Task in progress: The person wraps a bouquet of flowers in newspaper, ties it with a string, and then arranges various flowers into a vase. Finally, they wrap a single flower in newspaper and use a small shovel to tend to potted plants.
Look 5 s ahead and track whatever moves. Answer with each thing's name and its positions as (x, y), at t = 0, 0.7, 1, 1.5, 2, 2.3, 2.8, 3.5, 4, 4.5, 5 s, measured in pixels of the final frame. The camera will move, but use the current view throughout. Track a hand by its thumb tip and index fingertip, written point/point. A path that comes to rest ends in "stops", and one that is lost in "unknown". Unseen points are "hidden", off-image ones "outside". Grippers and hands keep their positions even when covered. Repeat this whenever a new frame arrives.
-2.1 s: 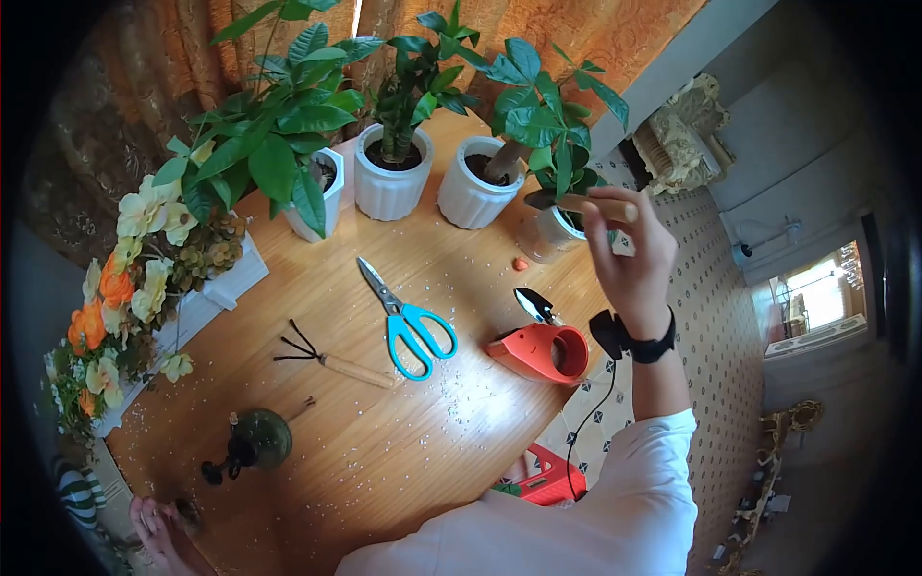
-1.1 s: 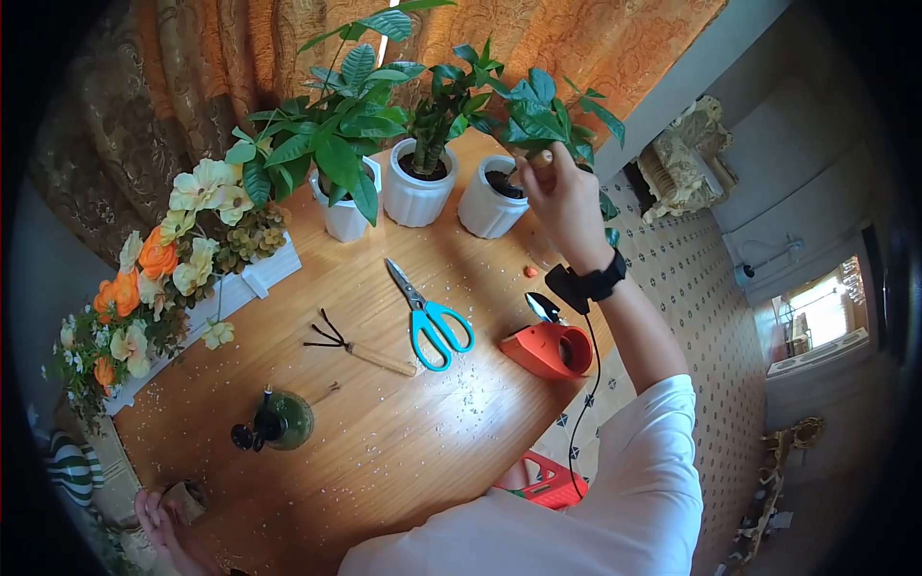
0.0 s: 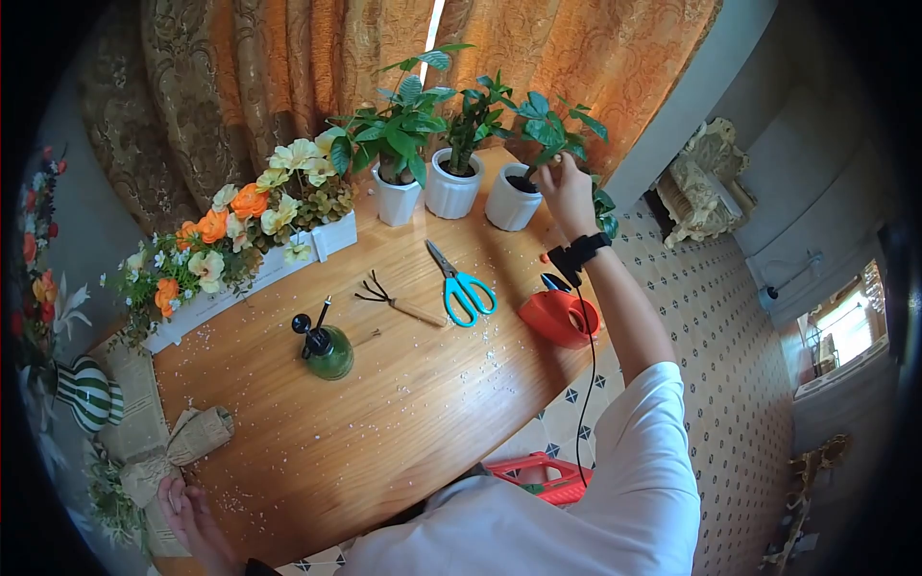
small black shovel with wooden handle: (545, 168) (490, 154) (494, 157) (492, 160) (502, 163) (462, 166) (454, 152) (455, 154) (456, 160) (456, 152) (455, 227)
left hand: (178, 499)/(161, 474) (160, 467)/(153, 449) (168, 464)/(162, 450) (177, 461)/(170, 449) (180, 458)/(171, 442) (186, 465)/(175, 443) (190, 466)/(180, 445) (190, 465)/(184, 446) stops
right hand: (543, 164)/(552, 162) (491, 154)/(500, 148) (487, 157)/(496, 155) (490, 162)/(497, 153) (510, 162)/(519, 157) (461, 171)/(469, 158) (444, 158)/(448, 147) (439, 159)/(442, 150) (443, 165)/(446, 156) (441, 158)/(444, 148) (482, 235)/(485, 239)

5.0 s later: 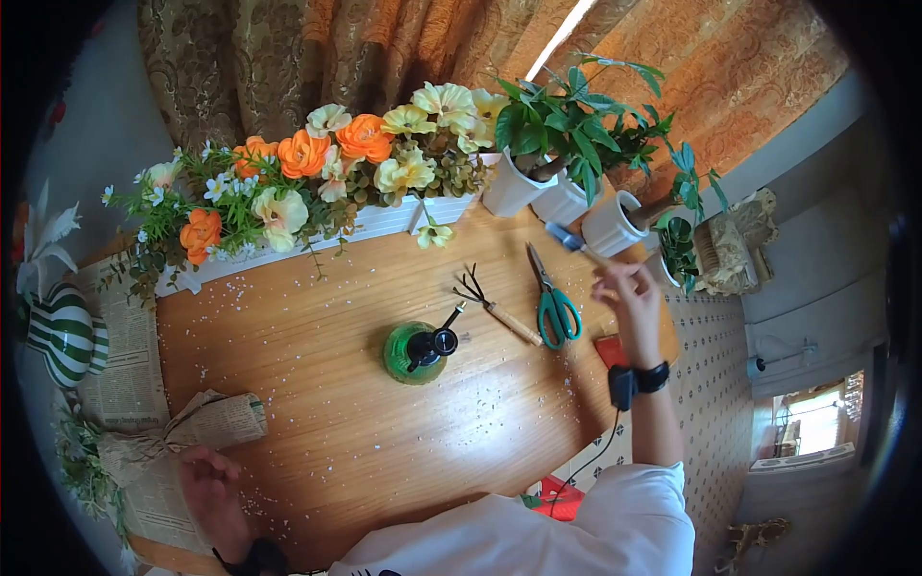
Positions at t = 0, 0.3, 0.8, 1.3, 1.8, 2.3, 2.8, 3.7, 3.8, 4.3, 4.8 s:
small black shovel with wooden handle: (583, 249) (529, 302) (516, 300) stops
green glass spray bottle with black pump: (416, 351) (416, 351) (416, 351) (430, 350) (432, 348) (436, 353) (437, 360) (446, 364) (448, 363) (448, 371) (486, 386)
left hand: (214, 485)/(200, 448) (225, 485)/(213, 449) (232, 486)/(216, 448) (226, 503)/(214, 465) (220, 508)/(204, 467) (223, 511)/(206, 470) (226, 503)/(214, 464) (249, 491)/(233, 457) (253, 490)/(237, 455) (259, 496)/(244, 461) (264, 502)/(247, 467)
right hand: (615, 271)/(613, 274) (550, 324)/(559, 323) (459, 391)/(487, 330) (439, 359)/(466, 325) (446, 369)/(437, 375) (501, 331)/(465, 331) (445, 387)/(440, 367) (464, 384)/(439, 348) (482, 375)/(457, 344) (510, 391)/(445, 383) (577, 313)/(494, 348)

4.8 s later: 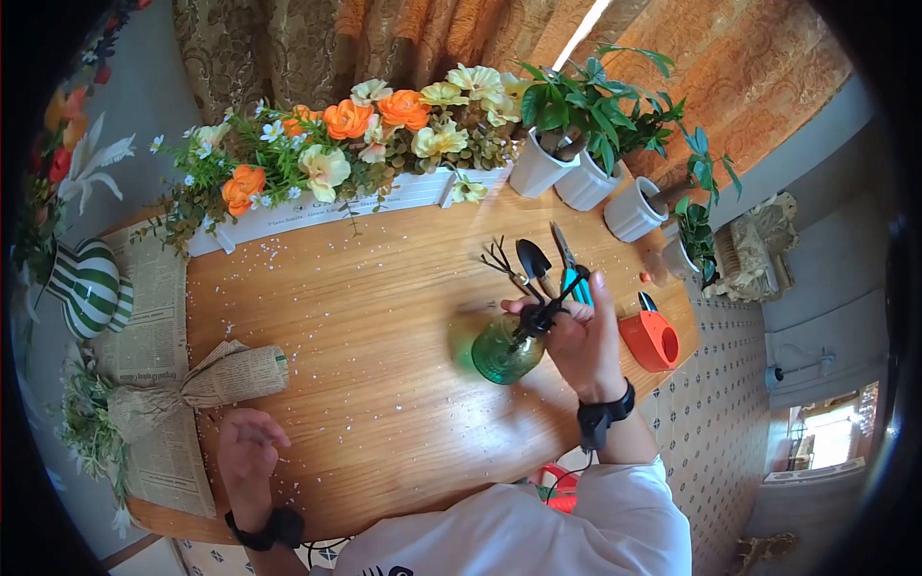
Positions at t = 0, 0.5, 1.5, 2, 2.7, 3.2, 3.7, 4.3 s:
green glass spray bottle with black pump: (511, 346) (657, 325) (687, 342) (709, 311) (698, 290) (675, 253) (650, 237) (614, 225)
left hand: (276, 449)/(263, 416) (270, 444)/(258, 405) (677, 376)/(669, 315) (721, 317)/(699, 311) (713, 296)/(701, 295) (694, 252)/(678, 255) (665, 242)/(644, 237) (621, 213)/(617, 213)
right hand: (599, 270)/(520, 303) (727, 303)/(686, 290) (758, 302)/(717, 288) (757, 269)/(746, 298) (746, 252)/(730, 264) (716, 209)/(704, 220) (725, 181)/(690, 195) (661, 160)/(643, 176)

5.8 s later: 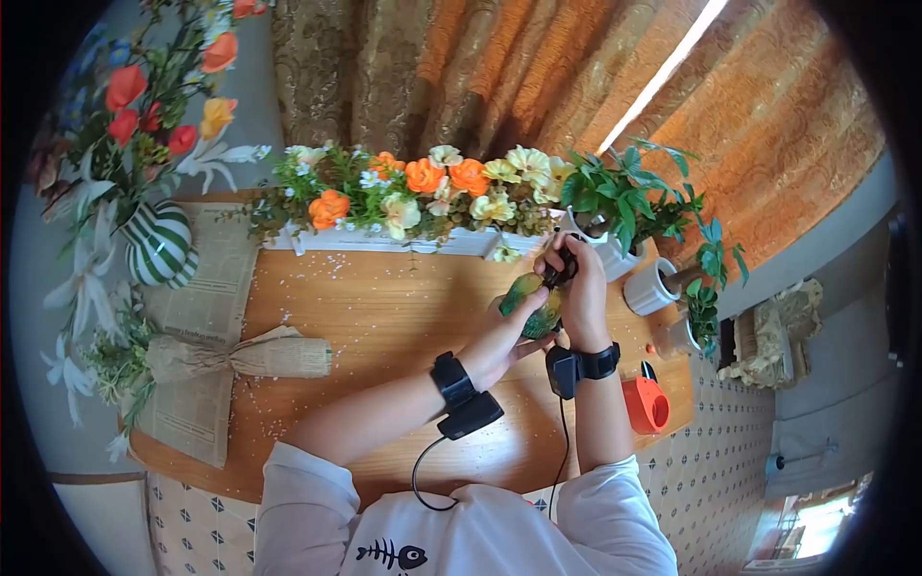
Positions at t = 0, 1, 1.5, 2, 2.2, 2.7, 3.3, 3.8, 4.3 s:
green glass spray bottle with black pump: (534, 302) (317, 309) (331, 299) (431, 301) (460, 299) (529, 312) (538, 312) stops
left hand: (543, 294)/(547, 295) (298, 293)/(329, 290) (315, 286)/(346, 281) (422, 286)/(433, 271) (455, 286)/(465, 281) (519, 294)/(528, 298) (527, 293)/(539, 296) stops
right hand: (574, 239)/(557, 248) (294, 215)/(290, 245) (321, 193)/(314, 230) (454, 208)/(431, 235) (480, 223)/(461, 233) (566, 227)/(531, 252) (568, 232)/(543, 252) (564, 236)/(544, 250) (577, 227)/(541, 253)

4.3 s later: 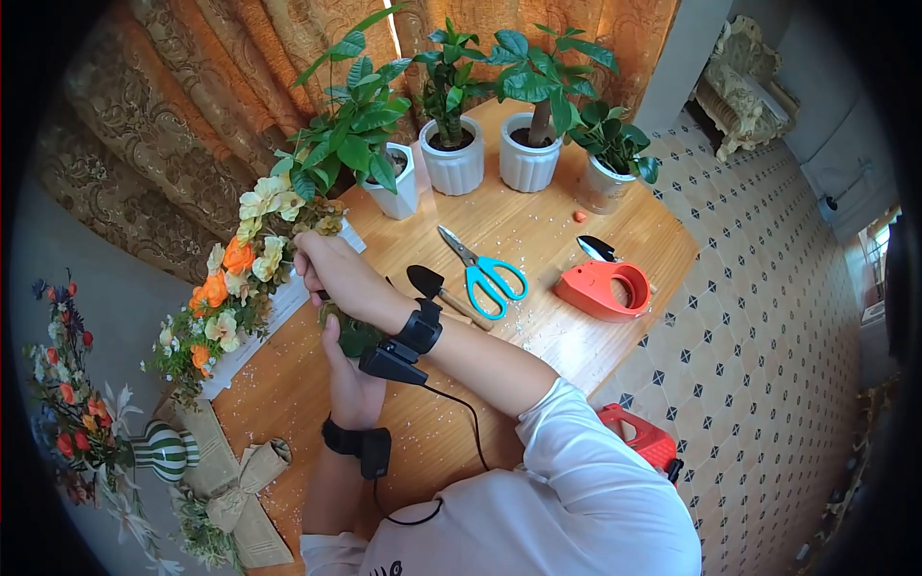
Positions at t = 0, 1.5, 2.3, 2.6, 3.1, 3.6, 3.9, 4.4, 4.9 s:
green glass spray bottle with black pump: (349, 328) (274, 417) (567, 267) (615, 244) (615, 232) (587, 262) (462, 351) (368, 377) (373, 363)
left hand: (322, 319)/(353, 298) (246, 412)/(265, 389) (574, 251)/(578, 244) (631, 229)/(628, 230) (633, 223)/(629, 216) (607, 255)/(603, 250) (496, 373)/(478, 335) (392, 395)/(360, 358) (400, 383)/(368, 342)
right hand: (298, 232)/(302, 278) (208, 356)/(221, 379) (599, 168)/(582, 192) (664, 160)/(639, 174) (667, 147)/(636, 168) (649, 155)/(609, 188) (477, 266)/(467, 304) (412, 334)/(410, 310) (442, 311)/(442, 292)

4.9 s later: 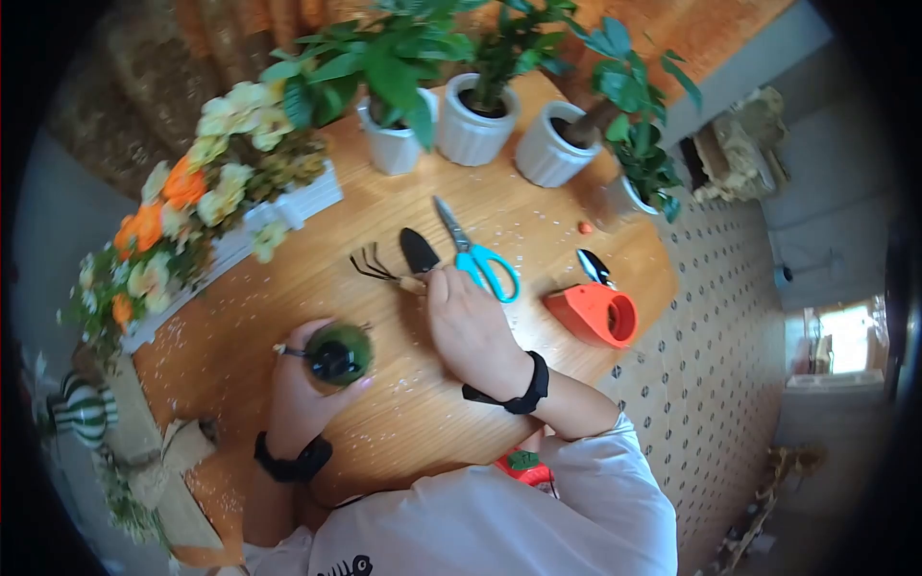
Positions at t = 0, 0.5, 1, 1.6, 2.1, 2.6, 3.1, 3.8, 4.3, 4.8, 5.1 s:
green glass spray bottle with black pump: (337, 354) (351, 348) (354, 344) (362, 337) stops
small three-prong rake with wooden handle: (405, 282) (671, 236) (668, 226) (664, 217) (590, 139) (584, 135) (585, 129) (588, 124) (532, 117) (529, 125) (539, 111)
left hand: (367, 383)/(333, 327) (368, 379)/(341, 318) (376, 376)/(342, 317) (335, 391)/(287, 330) (275, 415)/(240, 370) (263, 416)/(235, 376) (260, 424)/(234, 384) stops
right hand: (429, 304)/(434, 282) (673, 249)/(670, 254) (671, 234)/(673, 246) (670, 232)/(670, 240) (592, 151)/(606, 151) (580, 139)/(599, 144) (588, 133)/(594, 137) (590, 125)/(595, 125) (534, 118)/(550, 121) (532, 128)/(548, 134) (548, 123)/(563, 125)

